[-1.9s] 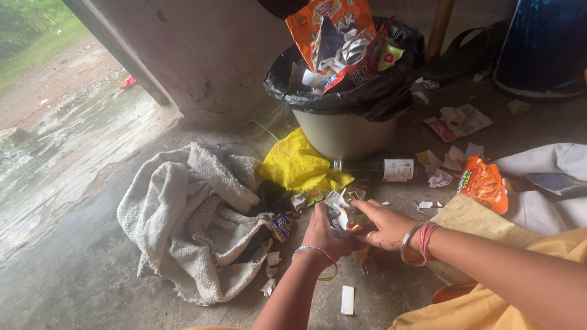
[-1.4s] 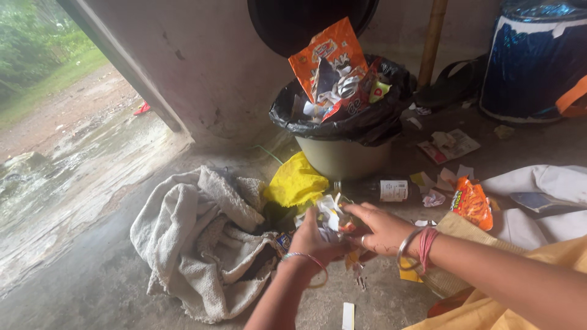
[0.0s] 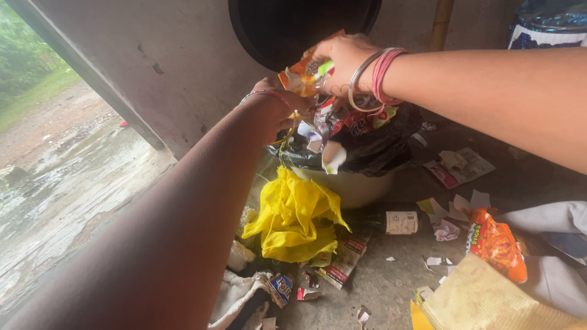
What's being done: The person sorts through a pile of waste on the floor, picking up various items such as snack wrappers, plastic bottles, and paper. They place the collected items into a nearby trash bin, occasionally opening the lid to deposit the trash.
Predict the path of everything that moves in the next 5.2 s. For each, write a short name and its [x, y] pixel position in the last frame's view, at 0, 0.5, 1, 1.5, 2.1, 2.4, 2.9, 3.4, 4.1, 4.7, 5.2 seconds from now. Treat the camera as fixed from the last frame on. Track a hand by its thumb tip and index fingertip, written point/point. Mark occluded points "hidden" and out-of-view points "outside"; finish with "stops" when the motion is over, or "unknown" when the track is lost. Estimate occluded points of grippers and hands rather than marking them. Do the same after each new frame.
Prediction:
bunch of crumpled paper scraps: [307, 82] [313, 107] [313, 120] stops
yellow cloth: [293, 215] [293, 215] [293, 215] [301, 212] [314, 265] [339, 250] [344, 314] [387, 295] [381, 272] [196, 262] [224, 304]
left hand: [312, 100]/[292, 95] [297, 122]/[265, 105] [316, 225]/[288, 201] [322, 233]/[317, 213] [342, 286]/[348, 291] [323, 248]/[302, 227] [320, 255]/[329, 255] [359, 269]/[358, 243] [405, 322]/[369, 257] [235, 280]/[221, 237] [297, 277]/[294, 247]
right hand: [322, 90]/[319, 57] [328, 91]/[313, 73] [333, 231]/[340, 230] [327, 234]/[327, 208] [329, 250]/[329, 243] [361, 219]/[352, 225] [360, 250]/[352, 258] [382, 246]/[365, 256] [387, 259]/[374, 251] [354, 279]/[344, 268] [350, 274]/[340, 259]

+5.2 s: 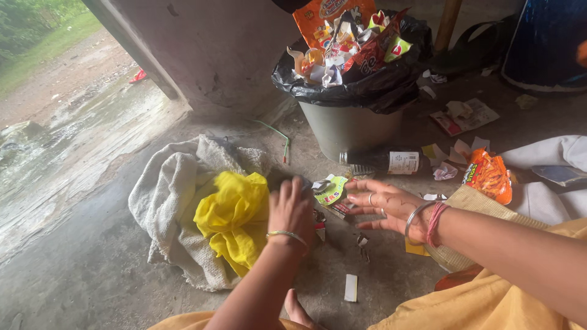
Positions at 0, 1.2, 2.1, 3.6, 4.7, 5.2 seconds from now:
tan woven sheet: [477, 209] [477, 209] [477, 209] [389, 200] [315, 211] [328, 209]
red-orange foil wrapper: [457, 278] [457, 278] [457, 278] [457, 278] [369, 320] [361, 164]
small blue wrapper: hidden [363, 250] [377, 242] hidden hidden [371, 216]
left hand: [304, 213]/[302, 185] [378, 230]/[359, 197] [394, 269]/[348, 217] [394, 215]/[352, 176] [312, 203]/[300, 192] [322, 190]/[314, 180]
right hand: [354, 199]/[345, 191] [395, 206]/[391, 189] [378, 233]/[376, 207] [403, 143]/[384, 167] outside/[384, 312] [388, 183]/[386, 170]

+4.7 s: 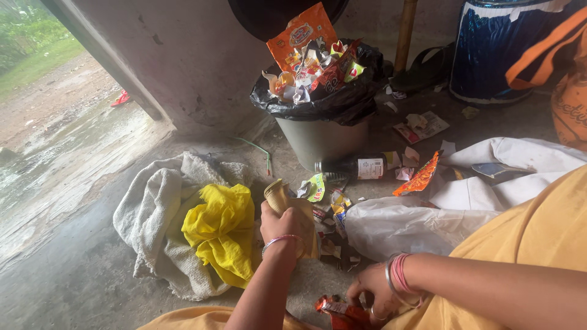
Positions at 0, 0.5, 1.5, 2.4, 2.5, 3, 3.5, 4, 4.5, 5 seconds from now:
tan woven sheet: [292, 215] [303, 213] [340, 239] [317, 230] [321, 232] [322, 232] [309, 218] [312, 178] [307, 179] [246, 195]
red-orange foil wrapper: [343, 313] [330, 172] [335, 204] [338, 211] [343, 215] [333, 229] [321, 219] [334, 209] [338, 234] hidden
orange snack packet: [419, 177] [419, 177] [419, 177] [428, 170] [417, 176] [392, 186] [338, 158] [321, 152] [334, 149] [265, 153]
thin white sheet: [413, 227] [413, 227] [413, 227] [388, 216] [387, 229] [383, 233] [372, 187] [382, 219] [366, 211] [332, 207]
left hand: [290, 211]/[279, 202] [299, 199]/[292, 191] [349, 208]/[333, 188] [322, 222]/[313, 218] [326, 225]/[317, 221] [320, 220]/[323, 218] [317, 216]/[306, 209] [315, 179]/[331, 185] [338, 200]/[321, 185] [272, 193]/[266, 193]
right hand: [378, 324]/[359, 311] [357, 190]/[355, 180] [346, 230]/[333, 212] [383, 208]/[396, 190] [379, 220]/[389, 203] [373, 230]/[356, 216] [371, 164]/[362, 155] [364, 190]/[359, 176] [349, 202]/[346, 190] [356, 231]/[345, 195]

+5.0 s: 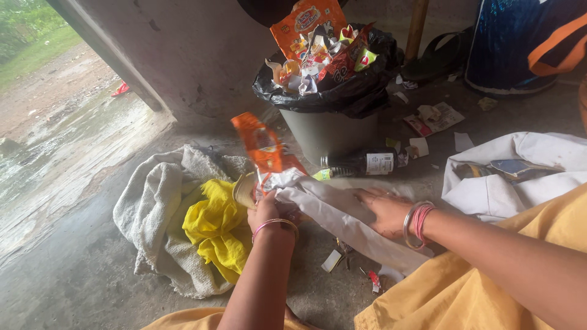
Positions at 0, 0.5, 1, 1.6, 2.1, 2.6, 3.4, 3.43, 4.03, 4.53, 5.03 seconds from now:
tan woven sheet: [246, 191] [258, 187] [298, 164] [352, 167] [329, 126] [274, 4] [308, 44] [308, 45] [310, 78] [314, 66] [313, 70]
orange snack packet: [264, 149] [266, 148] [328, 139] [380, 114] [352, 54] outside outside outside [355, 16] stops
thin white sheet: [339, 215] [342, 203] [357, 210] [375, 207] [349, 160] [305, 26] hidden hidden hidden hidden hidden
black bin lid: [271, 8] [271, 8] [271, 8] [271, 8] [271, 8] [271, 8] [271, 8] [271, 8] [271, 8] [271, 8] outside
left hand: [274, 188]/[268, 188] [285, 192]/[278, 187] [311, 191]/[299, 155] [381, 226]/[350, 154] [321, 161]/[314, 109] [256, 55]/outside [338, 72]/[328, 37] [340, 70]/[330, 39] [342, 89]/[338, 90] [300, 90]/[314, 81] [333, 59]/[333, 80]
right hand: [363, 227]/[350, 189] [354, 172]/[356, 186] [357, 184]/[347, 163] [365, 160]/[348, 164] [360, 124]/[340, 131] [350, 5]/[343, 6] [353, 24]/[349, 7] [352, 25]/[348, 7] [357, 27]/[349, 19] [364, 29]/[356, 21] outside/[367, 31]

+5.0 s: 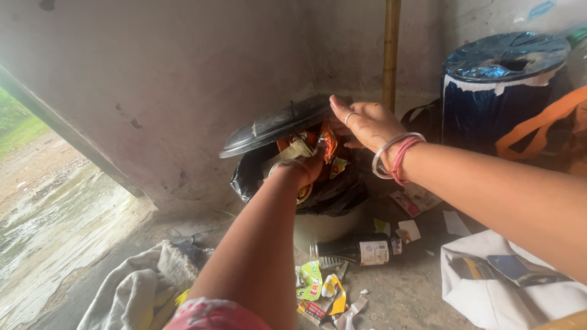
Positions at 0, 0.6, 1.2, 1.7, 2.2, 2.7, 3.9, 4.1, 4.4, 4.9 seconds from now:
tan woven sheet: [293, 152] [302, 169] hidden hidden hidden hidden hidden hidden hidden hidden
black bin lid: [280, 126] [284, 114] [287, 126] [296, 153] [298, 158] stops
light green wrapper: [309, 280] [309, 280] [309, 280] [309, 280] [309, 280] [309, 280] hidden hidden hidden outside
flat red and yellow printed packet: [313, 312] [313, 312] [313, 312] [313, 312] hidden hidden [331, 272] [331, 268] [336, 268] [332, 278]
left hand: [312, 143]/[315, 158] [339, 172]/[334, 167] [323, 173]/[313, 144] [287, 211]/[284, 211] [311, 291]/[309, 282] [326, 300]/[314, 274] [343, 289]/[323, 282] [359, 294]/[330, 263] [334, 297]/[336, 278] [321, 279]/[321, 275]
right hand: [332, 98]/[341, 126] [333, 88]/[342, 111] [335, 106]/[341, 124] [351, 154]/[362, 174] [360, 257]/[359, 239] [367, 271]/[345, 236] [366, 255]/[345, 231] [366, 254]/[346, 232] [371, 253]/[346, 234] [372, 252]/[346, 235]

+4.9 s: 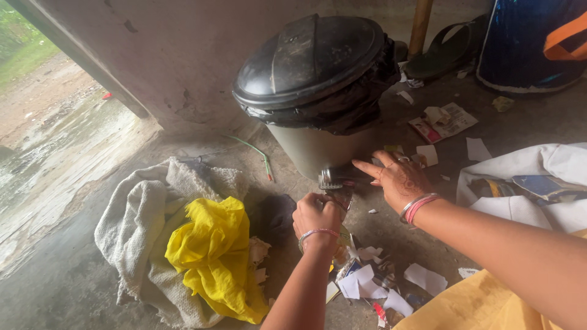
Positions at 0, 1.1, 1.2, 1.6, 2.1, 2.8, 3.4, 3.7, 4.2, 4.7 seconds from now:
light green wrapper: [341, 249] [322, 282] stops
flat red and yellow printed packet: [338, 202] [356, 222] stops
left hand: [327, 203]/[326, 200] [327, 220]/[307, 199] [335, 217]/[314, 193] [329, 210]/[326, 204] [325, 211]/[309, 199] [339, 223]/[314, 204] [339, 226]/[314, 206] [338, 225]/[315, 207] [338, 225]/[315, 206] [344, 231]/[318, 210]
right hand: [381, 181]/[356, 164] [378, 188]/[368, 160] [375, 187]/[367, 160] [366, 189]/[344, 168] [369, 192]/[343, 175] [361, 195]/[342, 170] [362, 201]/[356, 165] [362, 194]/[364, 162] [356, 201]/[364, 158] [355, 205]/[364, 157]

